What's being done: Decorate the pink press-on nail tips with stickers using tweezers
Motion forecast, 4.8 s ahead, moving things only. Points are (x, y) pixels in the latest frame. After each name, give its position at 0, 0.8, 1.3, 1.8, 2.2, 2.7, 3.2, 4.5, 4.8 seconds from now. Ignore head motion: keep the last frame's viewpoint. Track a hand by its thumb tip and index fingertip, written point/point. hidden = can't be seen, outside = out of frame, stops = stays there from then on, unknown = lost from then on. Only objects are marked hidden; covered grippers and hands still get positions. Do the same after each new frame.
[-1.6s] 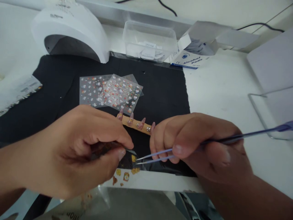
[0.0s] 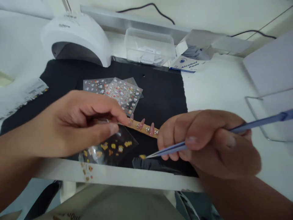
purple tweezers: hidden (200, 97) (182, 99) (180, 99) (179, 100) (177, 100) (176, 100) (176, 100) (178, 99)
clear sheet of yellow stickers: (106, 149) (89, 108) stops
wooden holder with pink nail tips: (141, 127) (141, 127) (141, 127) (143, 130) (144, 130) (148, 128) stops
small yellow sticker: (142, 156) (164, 134) (159, 135) (158, 133) (158, 131) (157, 130) (157, 131) (157, 132) hidden
left hand: (117, 123)/(125, 126) (99, 79)/(101, 62) (148, 139)/(155, 124) (149, 135)/(153, 131) (150, 135)/(154, 130) (150, 134)/(160, 132) (152, 134)/(160, 135) (151, 135)/(158, 137) (153, 137)/(162, 137)
right hand: (220, 129)/(199, 158) (179, 99)/(180, 109) (167, 100)/(172, 109) (166, 99)/(171, 107) (166, 98)/(172, 107) (164, 99)/(171, 106) (163, 100)/(170, 107) (163, 101)/(169, 107) (167, 96)/(173, 104)

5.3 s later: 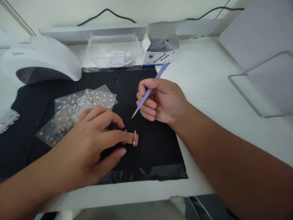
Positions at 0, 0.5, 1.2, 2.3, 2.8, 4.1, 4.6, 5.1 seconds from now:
purple tweezers: (150, 90) (157, 83) (159, 83) (163, 79) (163, 79) hidden hidden hidden
clear sheet of yellow stickers: (58, 127) (58, 127) (58, 127) (57, 119) (49, 124) hidden hidden hidden
left hand: (121, 142)/(134, 140) (116, 133)/(137, 140) (71, 102)/(85, 97) (77, 126)/(64, 101) (51, 117)/(48, 95) (97, 129)/(89, 106) (66, 114)/(56, 78) (51, 102)/(48, 73)
right hand: (140, 81)/(145, 91) (150, 70)/(153, 82) (153, 67)/(158, 82) (156, 67)/(157, 81) (156, 66)/(158, 80) unknown

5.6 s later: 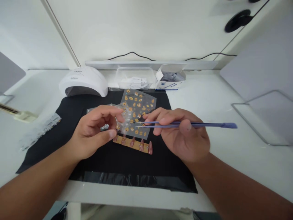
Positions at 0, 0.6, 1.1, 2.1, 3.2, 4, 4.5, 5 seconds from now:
purple tweezers: (185, 125) (183, 127) (186, 129) (184, 128) (198, 127) (188, 150) (184, 159) (186, 125)
clear sheet of yellow stickers: (136, 114) (135, 115) (136, 115) (135, 114) (138, 114) (128, 141) (125, 145) (104, 107)
left hand: (117, 130)/(123, 110) (122, 132)/(127, 119) (123, 132)/(128, 118) (123, 130)/(124, 112) (124, 129)/(124, 122) (122, 131)/(127, 117) (125, 141)/(129, 124) (101, 107)/(96, 92)
right hand: (187, 118)/(162, 124) (184, 120)/(160, 125) (186, 124)/(162, 127) (184, 123)/(158, 128) (196, 123)/(168, 127) (182, 159)/(150, 161) (175, 173)/(145, 170) (208, 115)/(169, 125)

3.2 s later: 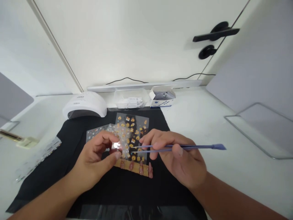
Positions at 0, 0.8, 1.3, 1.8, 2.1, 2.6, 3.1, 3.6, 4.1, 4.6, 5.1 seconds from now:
purple tweezers: (179, 148) (173, 172) (170, 181) (169, 147) (165, 150) (175, 192) (172, 195) (168, 189) (163, 178) (166, 179) (165, 181)
clear sheet of yellow stickers: (130, 136) (121, 164) (120, 169) (100, 131) (105, 139) (118, 163) (120, 170) (120, 164) (126, 168) (127, 173) (129, 175)
small yellow sticker: hidden hidden hidden hidden hidden hidden hidden hidden (125, 171) (126, 176) (126, 179)
left hand: (120, 150)/(119, 144) (117, 153)/(121, 139) (121, 164)/(124, 145) (97, 131)/(93, 118) (101, 135)/(98, 123) (118, 166)/(119, 157) (120, 174)/(133, 159) (122, 170)/(131, 160) (121, 173)/(135, 163) (122, 175)/(132, 170) (123, 176)/(130, 175)
right hand: (177, 144)/(155, 149) (166, 182)/(142, 186) (162, 197)/(138, 196) (184, 138)/(155, 147) (176, 141)/(150, 151) unknown

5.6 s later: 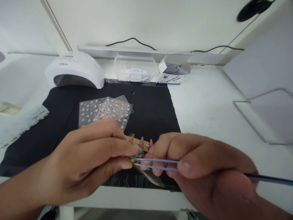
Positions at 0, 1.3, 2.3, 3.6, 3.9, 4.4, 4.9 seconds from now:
clear sheet of yellow stickers: (140, 160) (132, 152) (136, 145) (137, 151) (134, 151) (136, 162) hidden
small yellow sticker: (132, 161) (133, 148) (135, 145) (136, 156) (136, 156) (136, 150) (138, 147)
left hand: (128, 158)/(137, 154) (128, 154)/(143, 141) (131, 145)/(140, 139) (130, 153)/(140, 152) (130, 154)/(141, 151) (134, 153)/(141, 145) unknown

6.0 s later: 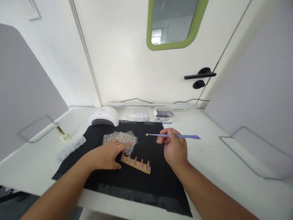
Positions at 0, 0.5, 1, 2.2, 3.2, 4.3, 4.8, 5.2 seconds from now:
purple tweezers: (174, 136) (172, 138) (166, 141) (156, 143) (150, 140) stops
wooden holder with pink nail tips: (136, 164) (134, 167) (123, 164) (124, 159) (121, 164) (121, 161) (121, 159) (122, 158)
small yellow sticker: hidden hidden hidden (121, 165) (117, 170) (118, 166) (118, 164) (118, 163)
small yellow sticker: (147, 134) (144, 137) (140, 142) (135, 149) (133, 149) (130, 148) (130, 149) (131, 151)
left hand: (118, 166)/(132, 143) (121, 164)/(131, 145) (114, 173)/(118, 151) (132, 149)/(135, 148) (127, 153)/(141, 148) (127, 150)/(132, 152) (126, 148)/(132, 150) (126, 148)/(131, 149)
right hand: (167, 129)/(161, 133) (164, 131)/(158, 136) (159, 135)/(154, 140) (151, 140)/(145, 145) (146, 136)/(144, 144) (143, 138)/(140, 145) stops

